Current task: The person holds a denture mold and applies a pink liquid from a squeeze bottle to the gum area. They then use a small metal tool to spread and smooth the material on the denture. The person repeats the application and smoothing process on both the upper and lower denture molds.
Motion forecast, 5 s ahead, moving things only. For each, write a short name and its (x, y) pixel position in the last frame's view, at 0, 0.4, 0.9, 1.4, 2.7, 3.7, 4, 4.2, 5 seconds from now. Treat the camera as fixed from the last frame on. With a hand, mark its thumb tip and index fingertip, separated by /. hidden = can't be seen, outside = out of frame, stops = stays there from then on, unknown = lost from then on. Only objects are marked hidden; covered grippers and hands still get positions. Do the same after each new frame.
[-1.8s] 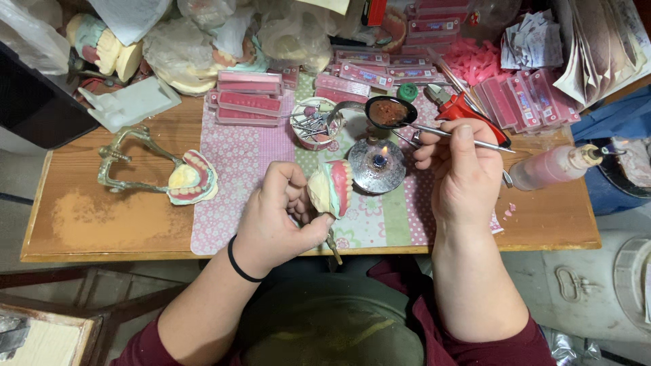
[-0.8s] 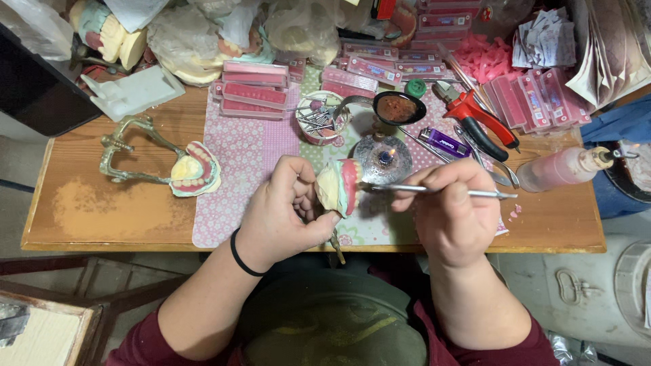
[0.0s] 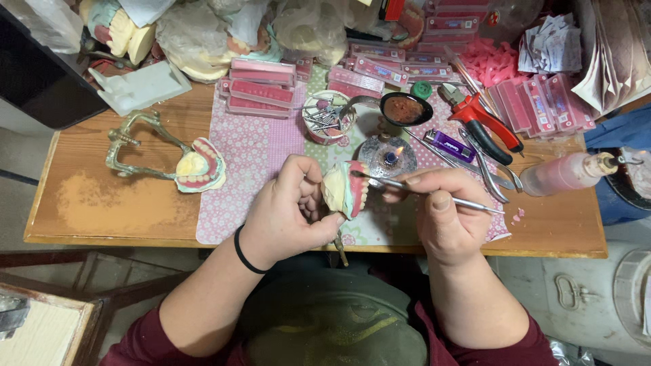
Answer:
upper denture mold on brass mount: (345, 189) (344, 188) (343, 187) (342, 185) (322, 168) (326, 170) stops
metal wax spatula: (428, 193) (430, 197) (426, 205) (429, 227) (451, 193) stops
squeeze bottle of pink liquid: (563, 174) (563, 174) (563, 174) (563, 174) (563, 174) (523, 193) (391, 209) (378, 206) (379, 210)
left hand: (336, 218)/(317, 182) (334, 216)/(317, 181) (334, 216)/(317, 181) (334, 215)/(315, 179) (323, 196)/(304, 158) (331, 199)/(305, 167) (326, 200)/(301, 162) stops
right hand: (439, 196)/(411, 188) (443, 198)/(413, 192) (439, 211)/(410, 204) (435, 238)/(405, 224) (439, 190)/(438, 183) (483, 199)/(533, 179) (361, 235)/(397, 189) (350, 226)/(383, 179) (349, 226)/(390, 185)

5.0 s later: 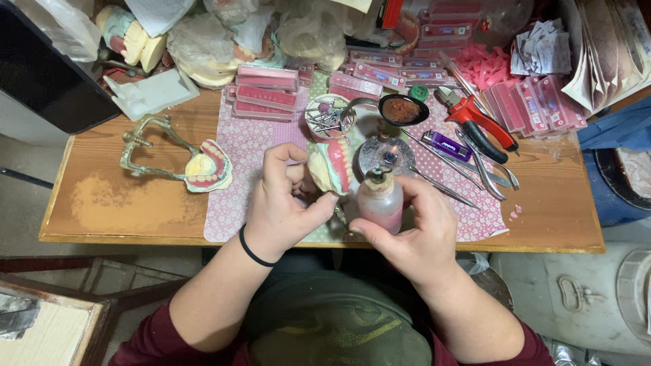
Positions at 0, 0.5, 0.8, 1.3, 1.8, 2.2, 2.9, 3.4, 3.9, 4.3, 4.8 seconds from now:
upper denture mold on brass mount: (332, 168) (328, 164) (324, 161) (322, 160) (324, 161) (326, 169) (332, 172) (336, 176) stops
squeeze bottle of pink liquid: (379, 202) (373, 205) (376, 207) (376, 206) (374, 204) (406, 195) (430, 194) (393, 199) (392, 206) (398, 204) (406, 203)
left hand: (330, 195)/(304, 158) (328, 191)/(304, 153) (325, 189)/(302, 153) (326, 187)/(306, 150) (323, 189)/(304, 151) (326, 201)/(306, 157) (327, 200)/(307, 159) (329, 202)/(311, 161) (325, 206)/(316, 165) stops
right hand: (351, 220)/(390, 180) (348, 226)/(380, 184) (351, 223)/(383, 183) (350, 222)/(382, 183) (350, 218)/(381, 182) (378, 214)/(416, 178) (397, 218)/(442, 176) (363, 219)/(399, 176) (366, 231)/(394, 186) (370, 228)/(401, 181) (380, 228)/(414, 182)

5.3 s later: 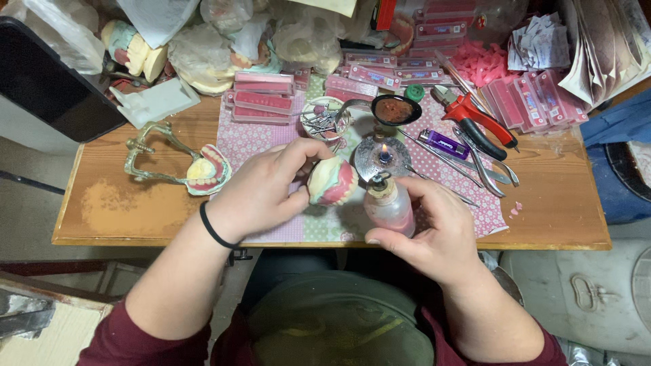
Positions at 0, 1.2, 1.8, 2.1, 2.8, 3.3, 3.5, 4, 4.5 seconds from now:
upper denture mold on brass mount: (332, 182) (326, 191) (318, 191) (318, 186) (302, 173) (307, 166) (310, 168) (314, 165) (321, 172)
squeeze bottle of pink liquid: (389, 205) (381, 202) (383, 207) (443, 188) (564, 164) (561, 163) (558, 163) (461, 196) (382, 209)
left hand: (303, 190)/(326, 153) (303, 182)/(328, 168) (307, 179)/(317, 166) (310, 182)/(314, 162) (320, 205)/(298, 150) (312, 197)/(309, 149) (315, 198)/(314, 150) (318, 197)/(311, 160) (322, 202)/(322, 165)
right hand: (363, 235)/(391, 183) (355, 230)/(379, 184) (360, 230)/(383, 187) (412, 208)/(444, 178) (543, 169)/(573, 152) (536, 170)/(568, 156) (537, 169)/(569, 148) (436, 210)/(476, 180) (370, 227)/(391, 189)

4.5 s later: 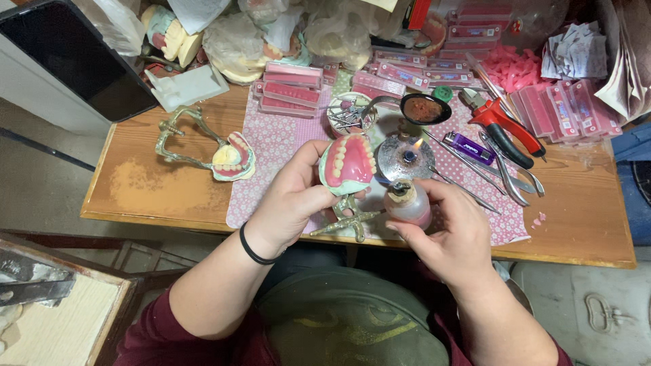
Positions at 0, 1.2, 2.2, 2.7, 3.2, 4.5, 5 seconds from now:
upper denture mold on brass mount: (347, 165) (355, 170) (356, 163) stops
metal wax spatula: (468, 192) (468, 192) (467, 179) (474, 175) (476, 176) (489, 139) (484, 170)
squeeze bottle of pink liquid: (407, 205) (586, 171) stops
left hand: (346, 195)/(348, 159) (355, 191)/(358, 158) (353, 185)/(363, 152) (354, 192)/(366, 151) (353, 192)/(364, 149) (356, 186)/(365, 153) (357, 185)/(366, 160)
right hand: (391, 224)/(414, 188) (587, 197)/(606, 206) (457, 177)/(448, 169) (472, 174)/(453, 165) (475, 172)/(456, 166) (491, 134)/(478, 133) (483, 168)/(470, 166)

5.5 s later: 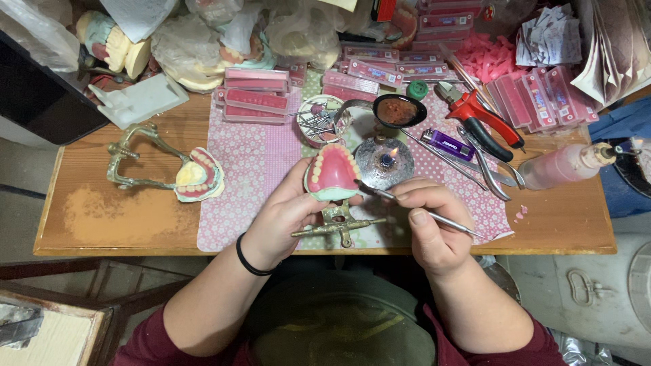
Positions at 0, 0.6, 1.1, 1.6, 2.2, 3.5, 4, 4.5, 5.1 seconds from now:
metal wax spatula: (419, 209) (416, 212) (422, 213) (425, 211) (405, 214) (420, 217) (422, 213) (423, 204) (425, 210)
right hand: (417, 214)/(404, 203) (413, 216)/(401, 204) (418, 217)/(406, 205) (419, 213)/(405, 202) (392, 216)/(381, 204) (412, 218)/(399, 204) (417, 216)/(404, 204) (422, 207)/(411, 198) (433, 210)/(416, 203)

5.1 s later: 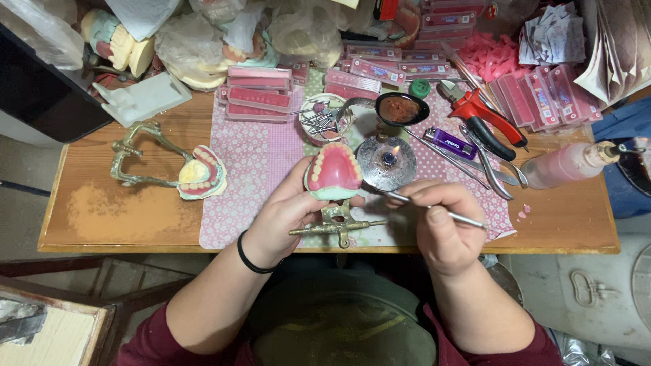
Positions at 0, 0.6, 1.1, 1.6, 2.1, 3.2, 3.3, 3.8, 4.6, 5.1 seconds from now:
metal wax spatula: (427, 207) (426, 203) (411, 197) (421, 190) (456, 177) (449, 187) stops
squeeze bottle of pink liquid: (566, 165) (566, 165) (566, 165) (566, 165) (566, 165) (441, 204) (405, 211) (398, 209) (395, 210) (580, 163)
left hand: (329, 203)/(339, 164) (329, 202)/(340, 161) (326, 217)/(341, 166) (326, 212)/(340, 156) (316, 193)/(326, 154) (324, 193)/(327, 154) (326, 196)/(330, 157) (327, 206)/(334, 162) (312, 206)/(334, 169) (315, 205)/(331, 157)
right hand: (435, 208)/(418, 201) (443, 208)/(420, 202) (429, 192)/(407, 190) (440, 188)/(422, 186) (453, 182)/(450, 177) (404, 215)/(452, 186) (376, 225)/(411, 183) (373, 223)/(403, 185) (371, 225)/(403, 188) (539, 167)/(591, 156)

